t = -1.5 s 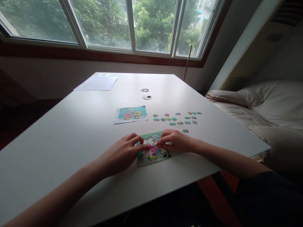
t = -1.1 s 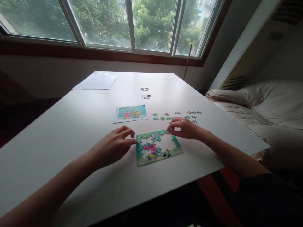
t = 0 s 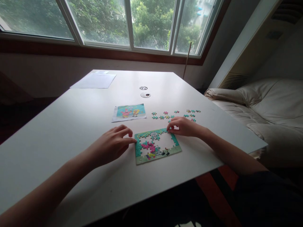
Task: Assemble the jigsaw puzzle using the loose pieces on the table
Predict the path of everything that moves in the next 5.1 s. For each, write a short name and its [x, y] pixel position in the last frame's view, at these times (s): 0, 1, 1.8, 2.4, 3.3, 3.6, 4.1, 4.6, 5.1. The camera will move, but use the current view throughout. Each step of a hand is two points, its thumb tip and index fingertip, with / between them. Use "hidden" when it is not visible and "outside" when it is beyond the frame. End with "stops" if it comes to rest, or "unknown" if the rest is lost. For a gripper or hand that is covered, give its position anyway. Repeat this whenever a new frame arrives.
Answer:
pink jigsaw piece: [166, 113] [166, 113] [166, 113] [166, 113] [166, 112] [165, 111] [156, 130] [149, 135] [148, 133]
left hand: [129, 142]/[137, 144] [130, 142]/[137, 144] [130, 142]/[137, 143] [130, 142]/[136, 144] [129, 141]/[136, 144] [130, 141]/[136, 143] [142, 140]/[145, 142] [148, 138]/[147, 142] [148, 136]/[147, 138]
right hand: [170, 131]/[168, 132] [169, 131]/[168, 132] [170, 131]/[168, 132] [170, 131]/[168, 132] [168, 112]/[166, 111] [166, 113]/[166, 112] [158, 132]/[158, 130] [151, 139]/[152, 136] [151, 137]/[150, 132]

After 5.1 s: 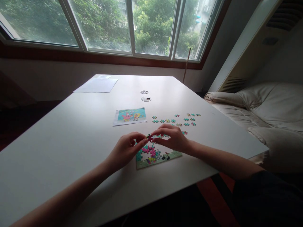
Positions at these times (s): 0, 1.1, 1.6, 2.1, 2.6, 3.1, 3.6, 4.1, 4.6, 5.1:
pink jigsaw piece: [150, 137] [150, 138] [149, 143] [148, 141] [148, 153] stops
left hand: [149, 140]/[149, 143] [148, 141]/[147, 142] [148, 143]/[145, 146] [148, 141]/[145, 146] [137, 156]/[144, 158] [136, 159]/[148, 161] [137, 158]/[150, 158] [137, 159]/[150, 159] [133, 151]/[141, 151] [132, 147]/[136, 148]
right hand: [153, 142]/[151, 137] [152, 142]/[152, 137] [152, 143]/[150, 140] [153, 142]/[153, 141] [153, 154]/[153, 154] [154, 153]/[153, 154] [154, 153]/[153, 156] [154, 157]/[152, 157] [157, 152]/[153, 154] [177, 123]/[176, 124]

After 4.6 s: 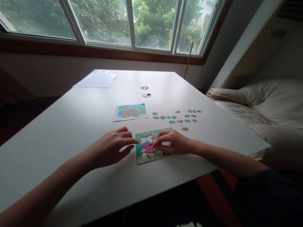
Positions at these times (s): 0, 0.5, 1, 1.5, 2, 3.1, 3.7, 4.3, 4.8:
left hand: [133, 146]/[141, 146] [132, 143]/[136, 144] [132, 143]/[136, 144] [132, 143]/[136, 143] [133, 147]/[139, 147] [137, 153]/[142, 157] stops
right hand: [157, 148]/[153, 149] [178, 119]/[176, 120] [194, 112]/[193, 113] [193, 116]/[192, 116] [194, 116]/[193, 117] [199, 114]/[198, 115] [189, 116]/[187, 116] [198, 110]/[196, 110] [202, 111]/[200, 111]

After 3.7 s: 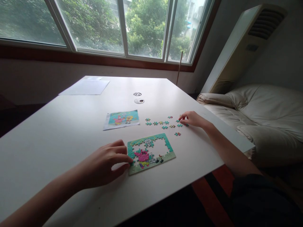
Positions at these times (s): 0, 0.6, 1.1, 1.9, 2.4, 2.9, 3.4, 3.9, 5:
teal jigsaw piece: [179, 125] [179, 125] [179, 125] [180, 125] [161, 136] [140, 146] [137, 144] [137, 147] [136, 149]
left hand: [128, 164]/[135, 166] [127, 165]/[134, 167] [127, 165]/[134, 166] [126, 158]/[131, 162] [132, 151]/[136, 153] [135, 151]/[136, 152] [137, 149]/[136, 152] [136, 145]/[135, 149] [136, 146]/[136, 150]
right hand: [181, 121]/[179, 121] [189, 115]/[188, 115] [193, 116]/[192, 116] [182, 126]/[182, 125] [164, 137]/[165, 135] [143, 148]/[142, 146] [140, 146]/[140, 142] [140, 153]/[142, 146] [141, 152]/[140, 146]

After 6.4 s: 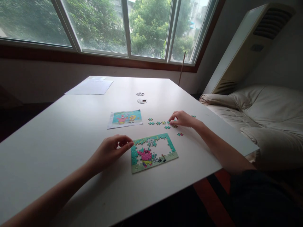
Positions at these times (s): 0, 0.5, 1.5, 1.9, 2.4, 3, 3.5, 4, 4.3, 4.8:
teal jigsaw piece: [169, 122] [151, 133] [144, 141] [168, 119] stops
left hand: [134, 143]/[132, 145] [138, 146]/[137, 148] [140, 146]/[140, 149] [133, 143]/[132, 145] stops
right hand: [170, 123]/[169, 122] [154, 135]/[155, 134] [149, 143]/[148, 138] [169, 120]/[170, 119] [170, 122]/[170, 121] [171, 122]/[170, 121] [192, 114]/[191, 114] [197, 118]/[195, 117] [200, 121]/[199, 120] [195, 116]/[195, 116]

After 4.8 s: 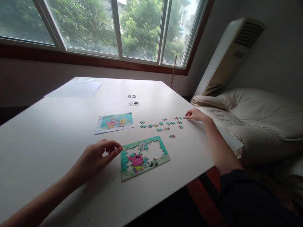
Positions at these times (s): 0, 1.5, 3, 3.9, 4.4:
teal-green jigsaw piece: [143, 127] [143, 127] [132, 144] [130, 153] [130, 154]
left hand: [122, 149]/[120, 150] [122, 150]/[121, 151] [130, 151]/[131, 152] [131, 154]/[130, 158] [128, 154]/[127, 156]
right hand: [186, 118]/[186, 117] [149, 129]/[145, 125] [134, 147]/[131, 142] [133, 158]/[134, 152] [133, 158]/[134, 152]

